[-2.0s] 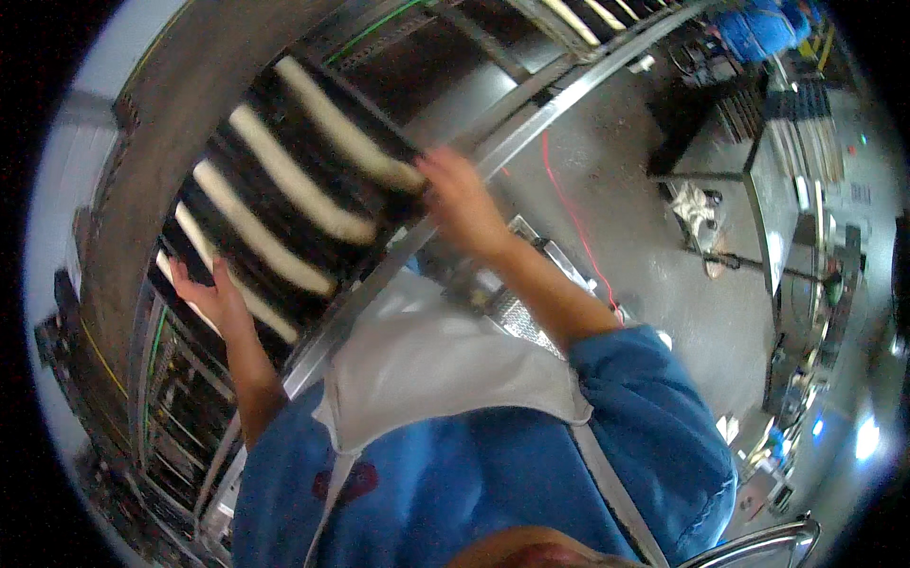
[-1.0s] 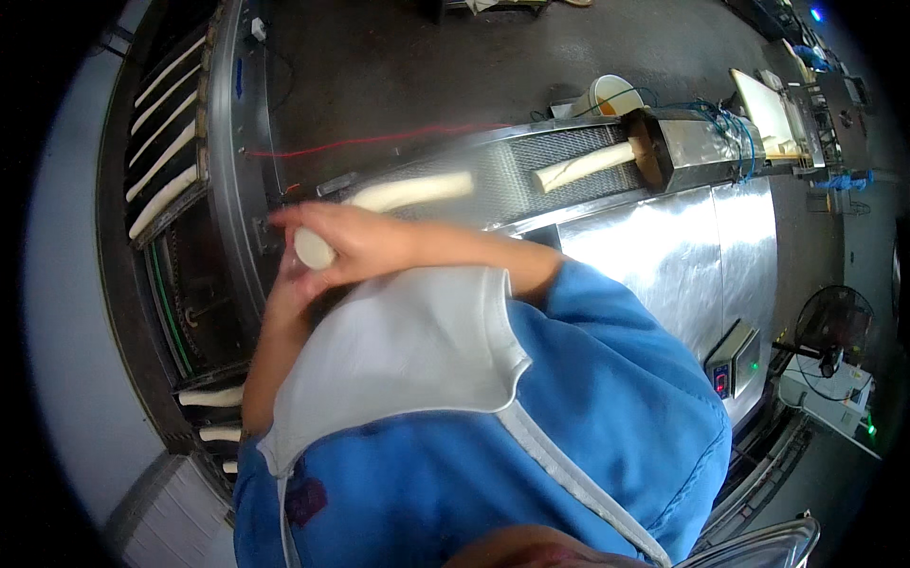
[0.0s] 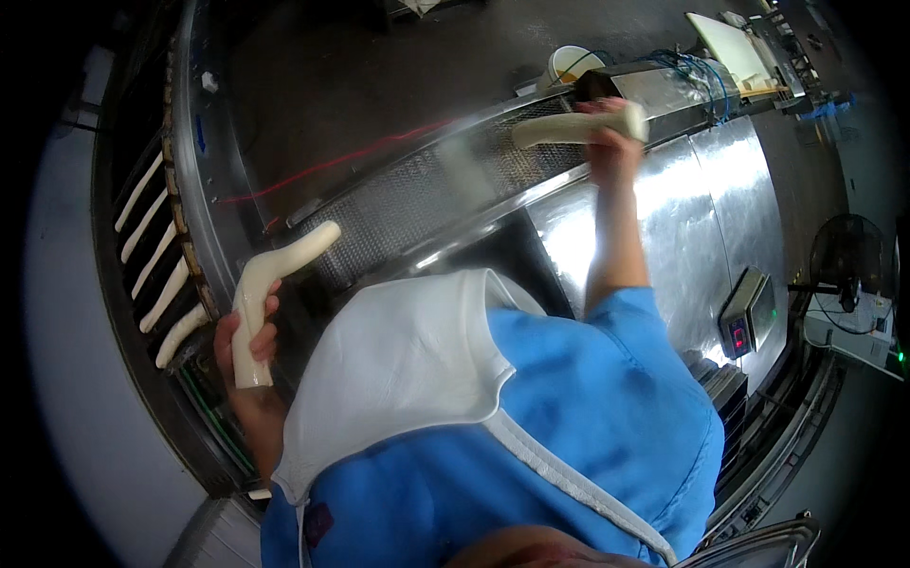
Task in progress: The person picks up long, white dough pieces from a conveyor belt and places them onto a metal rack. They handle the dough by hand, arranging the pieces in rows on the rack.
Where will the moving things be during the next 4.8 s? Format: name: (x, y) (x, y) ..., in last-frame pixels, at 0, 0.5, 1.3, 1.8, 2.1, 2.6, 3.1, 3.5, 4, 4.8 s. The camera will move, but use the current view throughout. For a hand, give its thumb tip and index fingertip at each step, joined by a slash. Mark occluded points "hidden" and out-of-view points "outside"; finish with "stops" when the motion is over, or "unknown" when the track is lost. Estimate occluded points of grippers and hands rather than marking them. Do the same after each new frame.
long white dough piece: (263, 270) (251, 237) (219, 296) (105, 325) (146, 282) (188, 297) (199, 335) (183, 307) (189, 287) (189, 287)
long white dough piece: (583, 128) (605, 191) (569, 199) (110, 209) (135, 226) (173, 262) (187, 260) stops
long white dough piece: hidden (575, 131) (575, 131) (575, 131) (575, 131) (575, 131) (575, 131) (379, 180) (133, 145) (181, 225)
black grooved baking tray: hidden hidden hidden (153, 242) (153, 242) (153, 242) (153, 242) (153, 242) (159, 223) (192, 233)
left hand: (235, 313)/(272, 285) (222, 282)/(262, 249) (198, 321)/(231, 296) (95, 340)/(105, 305) (121, 280)/(128, 269) (187, 259)/(194, 263) (221, 307)/(221, 316) (209, 264)/(209, 270) (188, 292)/(187, 312) (209, 300)/(207, 325)
right hand: (588, 138)/(596, 107) (618, 258)/(639, 249) (611, 243)/(588, 219) (131, 197)/(135, 201) (139, 201)/(148, 205) (187, 252)/(183, 246) (323, 192)/(298, 166) (323, 231)/(310, 217) (104, 146)/(102, 137) (209, 187)/(204, 184)

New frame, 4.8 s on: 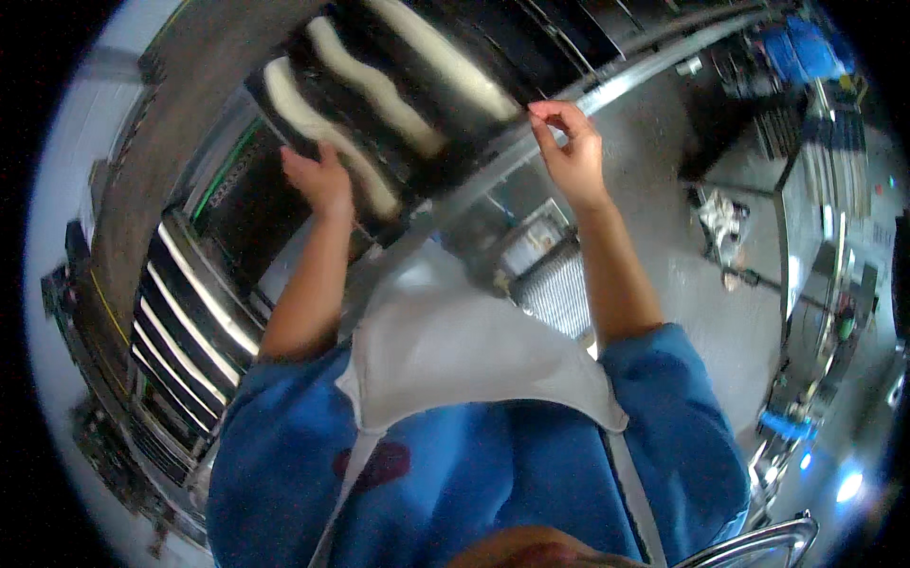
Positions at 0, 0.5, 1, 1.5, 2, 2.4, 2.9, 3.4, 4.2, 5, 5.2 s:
long white dough piece: hidden (610, 353) (734, 313) (492, 25) (492, 25) (492, 25) (492, 25) (492, 25) (492, 25) hidden hidden
long white dough piece: hidden (661, 421) hidden hidden hidden (621, 355) (717, 300) (544, 13) stops
long white dough piece: hidden hidden hidden hidden hidden hidden hidden hidden (660, 385) (660, 385) (643, 379)
black grooved baking tray: (434, 68) (440, 39) (448, 37) (421, 62) (418, 67) (438, 43) (433, 54) (412, 72) (407, 92) stops
left hand: (325, 141)/(283, 146) (332, 111)/(291, 116) (335, 117)/(292, 116) (324, 142)/(282, 141) (319, 148)/(277, 148) (345, 123)/(300, 119) (332, 141)/(290, 137) (306, 168)/(265, 165) (384, 144)/(365, 107) (588, 302)/(614, 300) (568, 310)/(603, 311)
right hand: (538, 126)/(542, 113) (560, 324)/(579, 300) (769, 302)/(799, 271) (591, 40)/(620, 27) (602, 258)/(618, 242) (574, 323)/(595, 308) (753, 291)/(773, 279) (654, 30)/(685, 26) (658, 262)/(661, 257) (418, 398)/(416, 400) (396, 385)/(401, 392)

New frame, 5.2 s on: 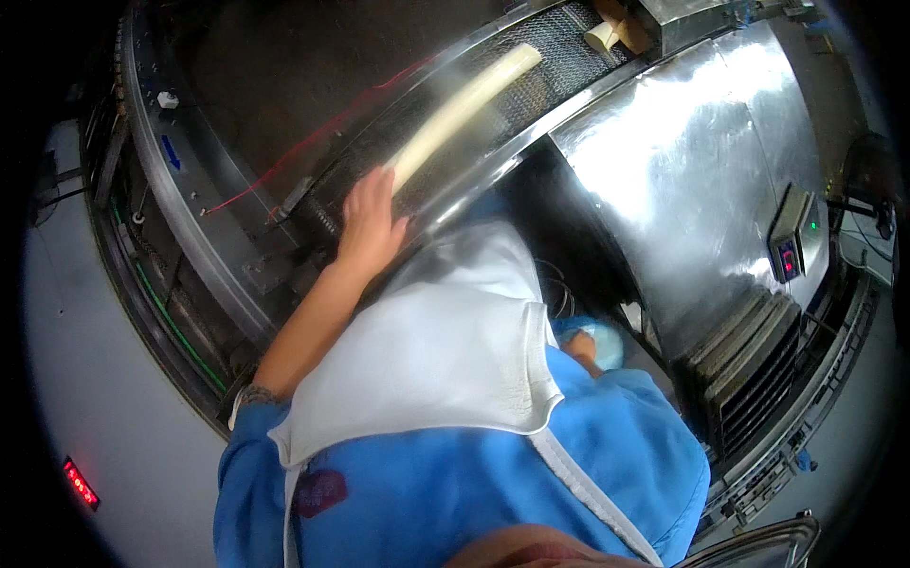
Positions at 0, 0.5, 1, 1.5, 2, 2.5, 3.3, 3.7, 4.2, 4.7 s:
long white dough piece: (458, 111) (430, 125) (373, 174) (313, 219) (365, 271) (381, 291) (612, 65) (656, 162) stops
long white dough piece: (603, 35) (603, 35) (603, 35) (603, 35) (489, 101) (573, 89) (709, 81) (692, 158) (679, 132) (677, 141)
long white dough piece: hidden hidden hidden hidden hidden (496, 31) (496, 31) (496, 31) (496, 31) (452, 58)
left hand: (398, 217)/(390, 172) (341, 238)/(341, 188) (316, 287)/(320, 261) (311, 312)/(317, 282) (383, 294)/(359, 233) (391, 300)/(367, 264) (662, 112)/(644, 63) (609, 181)/(595, 163) (441, 117)/(430, 92) (410, 114)/(402, 83)
right hand: (561, 344)/(574, 336) (550, 331)/(557, 313) (537, 298)/(540, 286) (566, 249)/(562, 246) (438, 157)/(416, 119) (600, 86)/(596, 63) (754, 126)/(763, 89) (668, 223)/(685, 211) (661, 191)/(676, 171) (641, 190)/(674, 168)

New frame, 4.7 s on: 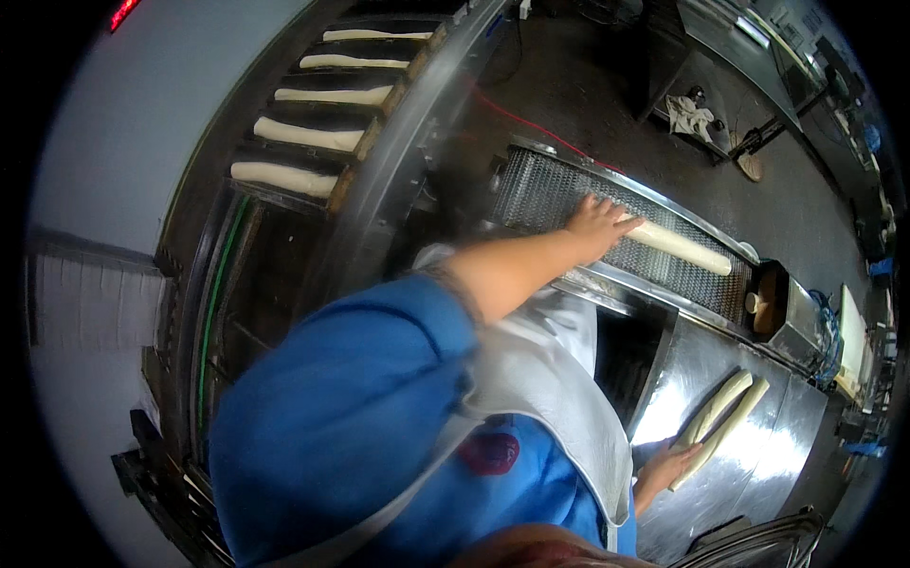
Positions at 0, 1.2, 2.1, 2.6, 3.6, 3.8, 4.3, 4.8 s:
long white dough piece: (725, 429) (739, 273) (336, 85) (327, 85) stops
long white dough piece: (661, 239) (544, 182) (323, 123) (304, 108) stops
long white dough piece: (754, 302) (754, 302) (754, 302) (754, 302) (543, 29) (386, 43) (329, 116) (345, 62)
black grooved baking tray: hidden hidden (341, 69) (341, 69) (350, 115) (353, 121) (340, 128) (357, 109)
left hand: (618, 240)/(642, 219) (535, 130)/(561, 148) (362, 108)/(369, 106) (295, 178)/(277, 179) (314, 185)/(294, 206) (318, 198)/(289, 217) (316, 210)/(286, 223) (314, 187)/(283, 198)
right hand: (668, 441)/(702, 445) (755, 311)/(732, 278) (386, 95)/(388, 89) (564, 184)/(575, 156) outside outside (410, 124)/(412, 119) (452, 106)/(449, 89)

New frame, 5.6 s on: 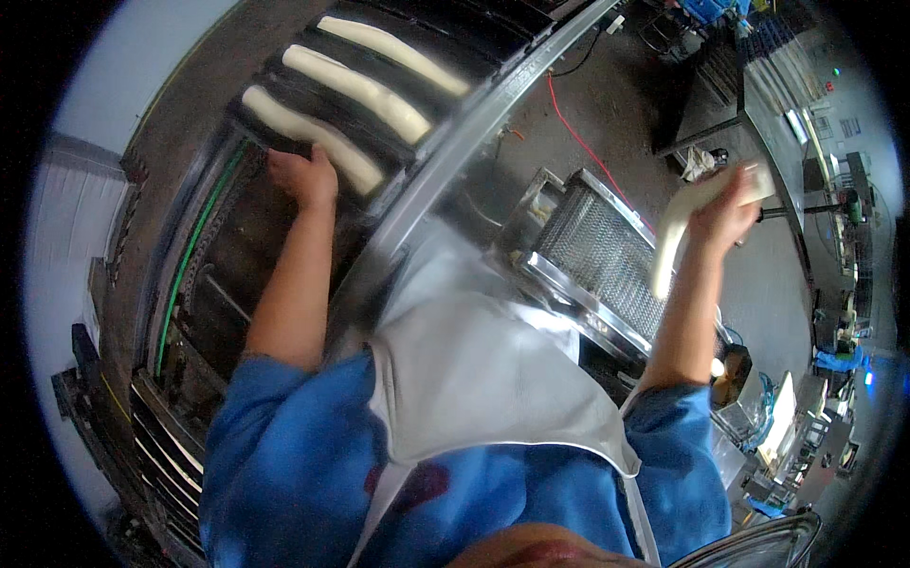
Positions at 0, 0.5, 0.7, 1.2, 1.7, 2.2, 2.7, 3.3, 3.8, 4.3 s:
long white dough piece: (685, 210) (416, 11) stops
long white dough piece: (718, 368) (718, 368) (718, 368) (718, 368) (670, 292) outside (436, 13) (444, 7) (407, 2) (340, 188)
black grooved baking tray: (391, 60) (389, 62) (381, 68) (387, 68) (398, 56) (370, 77) (355, 97) (364, 96) (334, 117) (255, 285)
left hand: (316, 145)/(268, 150) (318, 148)/(272, 150) (314, 159)/(268, 161) (311, 159)/(269, 161) (327, 139)/(280, 140) (301, 175)/(255, 172) (283, 207)/(240, 205) (281, 213)/(243, 205) (260, 236)/(225, 229) (268, 198)/(220, 171)
right hand: (740, 171)/(733, 165) outside (536, 5)/(539, 1) (610, 200)/(629, 185) (636, 256)/(657, 250) outside outside (492, 25)/(506, 31) (457, 37)/(465, 27) (588, 263)/(618, 241)

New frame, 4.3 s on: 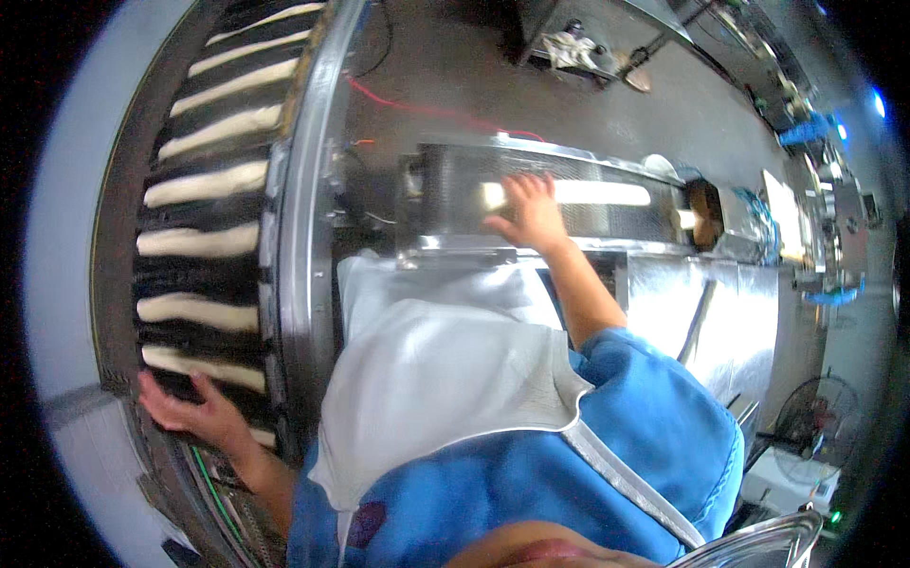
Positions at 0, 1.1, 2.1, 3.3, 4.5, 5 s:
long white dough piece: (576, 192) (501, 221) (253, 163) (216, 205) (207, 388) (207, 388)
long white dough piece: (685, 219) (659, 207) (565, 80) (244, 145) (231, 204) (231, 204)
long white dough piece: hidden hidden hidden hidden (614, 177) (304, 44)
black grooved baking tray: hidden hidden (222, 102) (222, 102) (242, 131) (229, 132)
left hand: (191, 367)/(147, 375) (503, 237)/(507, 239) (280, 110)/(329, 100) (277, 187)/(237, 188) (232, 210)/(211, 233) (240, 201)/(216, 218)
right hand: (493, 219)/(507, 179) (626, 184)/(658, 194) (620, 88)/(574, 78) (328, 136)/(313, 110) (576, 137)/(593, 125) outside

